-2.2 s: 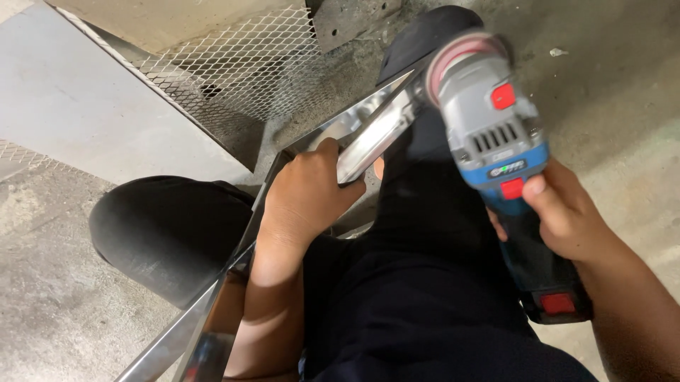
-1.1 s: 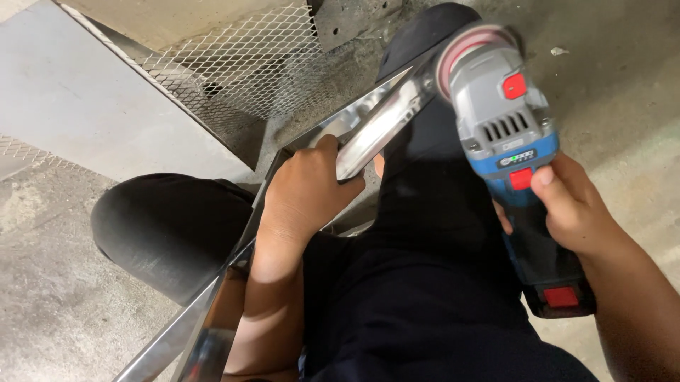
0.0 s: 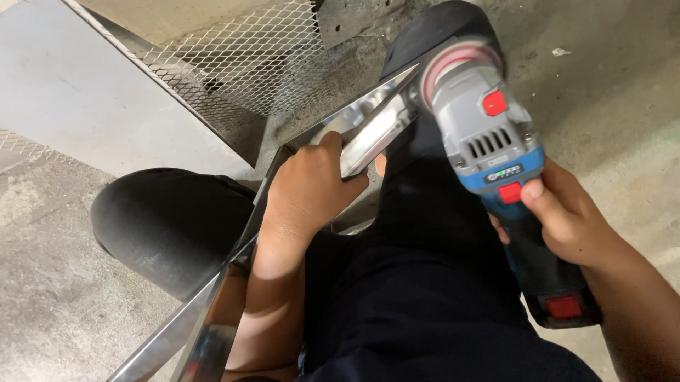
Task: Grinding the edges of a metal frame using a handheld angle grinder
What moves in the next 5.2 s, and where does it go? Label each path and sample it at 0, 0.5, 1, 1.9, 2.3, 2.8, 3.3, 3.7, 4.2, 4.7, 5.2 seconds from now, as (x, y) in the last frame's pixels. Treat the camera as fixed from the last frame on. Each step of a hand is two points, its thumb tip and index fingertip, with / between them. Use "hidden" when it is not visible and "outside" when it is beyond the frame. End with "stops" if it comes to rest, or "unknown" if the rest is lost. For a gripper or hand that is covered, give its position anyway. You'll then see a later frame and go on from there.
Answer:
blue and gray cordless angle grinder: (507, 183) (495, 191) (490, 196) (518, 166) (492, 188) (484, 199) (502, 183) (495, 193) (498, 193) (497, 192) (512, 177)
right hand: (524, 186)/(491, 174) (513, 195)/(484, 185) (509, 199)/(478, 176) (533, 171)/(499, 158) (512, 188)/(475, 181) (504, 200)/(472, 191) (518, 188)/(484, 178) (512, 195)/(477, 182) (514, 196)/(481, 183) (513, 194)/(480, 186) (529, 180)/(495, 167)

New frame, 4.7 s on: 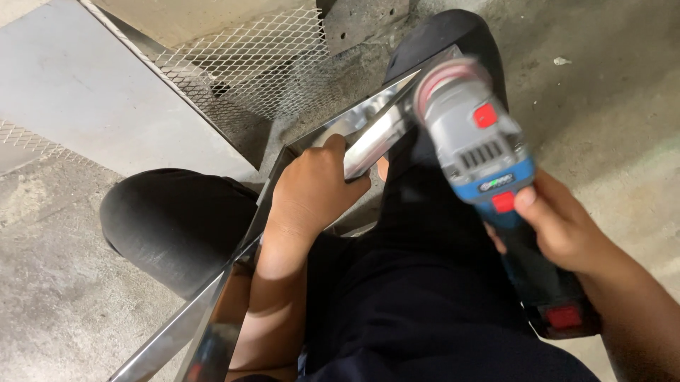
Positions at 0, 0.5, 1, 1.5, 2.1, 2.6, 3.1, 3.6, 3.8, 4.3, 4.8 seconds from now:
blue and gray cordless angle grinder: (500, 193) (516, 179) (564, 145) (548, 157) (533, 153) (549, 147) (542, 152) (534, 157) (529, 160) (532, 146) (523, 144)
right hand: (517, 195)/(484, 187) (533, 181)/(499, 168) (586, 139)/(541, 146) (569, 156)/(521, 152) (554, 151)/(511, 146) (572, 144)/(527, 137) (564, 150)/(517, 149) (553, 157)/(514, 152) (550, 162)/(516, 155) (555, 146)/(518, 146) (544, 145)/(506, 139)

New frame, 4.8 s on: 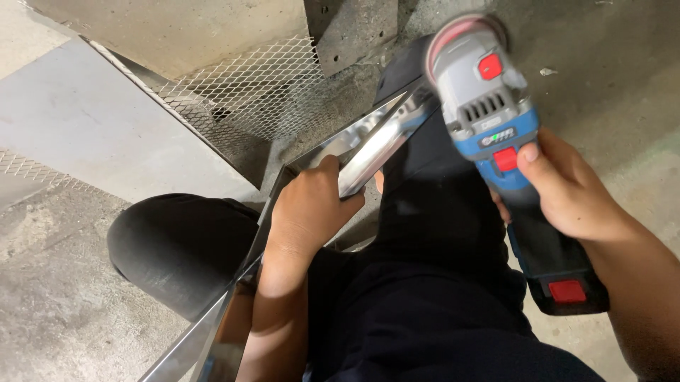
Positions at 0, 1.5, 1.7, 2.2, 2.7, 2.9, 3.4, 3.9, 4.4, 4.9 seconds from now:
blue and gray cordless angle grinder: (504, 154) (509, 161) (495, 171) (513, 150) (481, 186) (517, 156) (501, 170) (547, 155) (554, 153) (502, 176)
left hand: (354, 196)/(332, 179) (359, 195)/(332, 180) (356, 195)/(332, 180) (356, 194)/(332, 177) (357, 192)/(329, 179) (357, 191)/(330, 178) (356, 191)/(329, 178) (359, 190)/(325, 173) (266, 325)/(256, 322) (244, 358)/outside
right hand: (522, 154)/(488, 150) (529, 156)/(488, 166) (515, 169)/(482, 171) (531, 148)/(495, 153) (502, 183)/(471, 180) (532, 153)/(498, 162) (524, 165)/(482, 169) (576, 147)/(528, 159) (579, 147)/(530, 150) (524, 171)/(485, 179)

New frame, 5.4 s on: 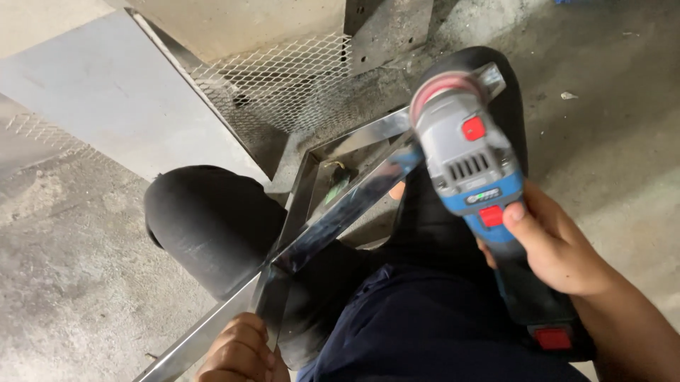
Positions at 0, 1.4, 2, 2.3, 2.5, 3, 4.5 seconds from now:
blue and gray cordless angle grinder: (489, 210) (484, 202) (442, 208) (405, 230) (449, 202) (446, 203) (419, 194)
shiny steel frame: (282, 258) (286, 255) (280, 251) (266, 261) (266, 258) (283, 243) (293, 241)
left hand: (270, 341)/(240, 373) (259, 373)/(255, 369) (253, 343)/(252, 334) (254, 338)/(238, 322) outside (336, 376)/outside outside
right hand: (509, 209)/(475, 203) (503, 200)/(469, 201) (458, 212)/(439, 204) (429, 239)/(415, 210) (457, 231)/(445, 204) (445, 253)/(446, 193) (427, 231)/(428, 173)

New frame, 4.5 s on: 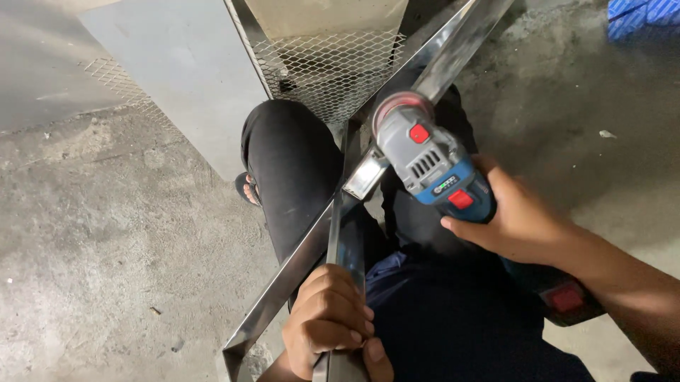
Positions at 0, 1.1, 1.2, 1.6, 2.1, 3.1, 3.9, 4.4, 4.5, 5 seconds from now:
blue and gray cordless angle grinder: (452, 191) (442, 206) (429, 219) (462, 185) (461, 192) (450, 216) (461, 197) (447, 215) (462, 194) (472, 177)
left hand: (378, 335)/(353, 338) (376, 337)/(351, 341) (377, 335)/(352, 339) (377, 334)/(352, 338) (381, 333)/(355, 336) (374, 334)/(349, 341) (371, 344)/(344, 349) (370, 348)/(340, 350) stops
right hand: (454, 226)/(463, 174) (449, 237)/(451, 179) (441, 247)/(441, 186) (462, 222)/(474, 163) (462, 229)/(468, 172) (457, 246)/(458, 192) (465, 230)/(475, 175) (457, 244)/(458, 199) (466, 226)/(474, 174) (475, 212)/(485, 160)

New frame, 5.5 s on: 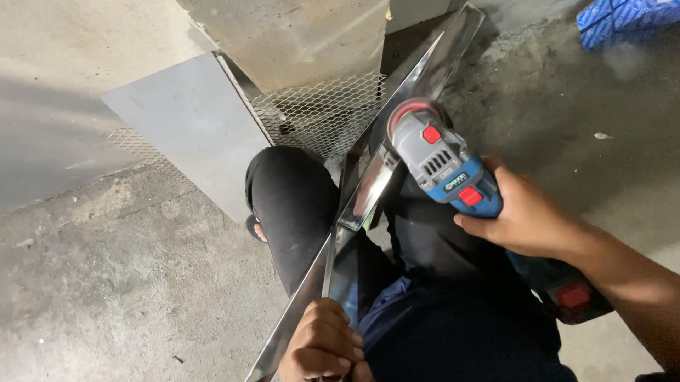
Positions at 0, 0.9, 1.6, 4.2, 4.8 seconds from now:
blue and gray cordless angle grinder: (463, 189) (427, 227) (525, 88) (553, 67) (557, 89)
left hand: (367, 357)/(338, 364) (363, 355)/(337, 362) (355, 367)/(325, 378) unknown
right hand: (465, 226)/(470, 178) (441, 253)/(436, 202) (506, 121)/(519, 87) (534, 106)/(552, 56) (539, 128)/(559, 87)

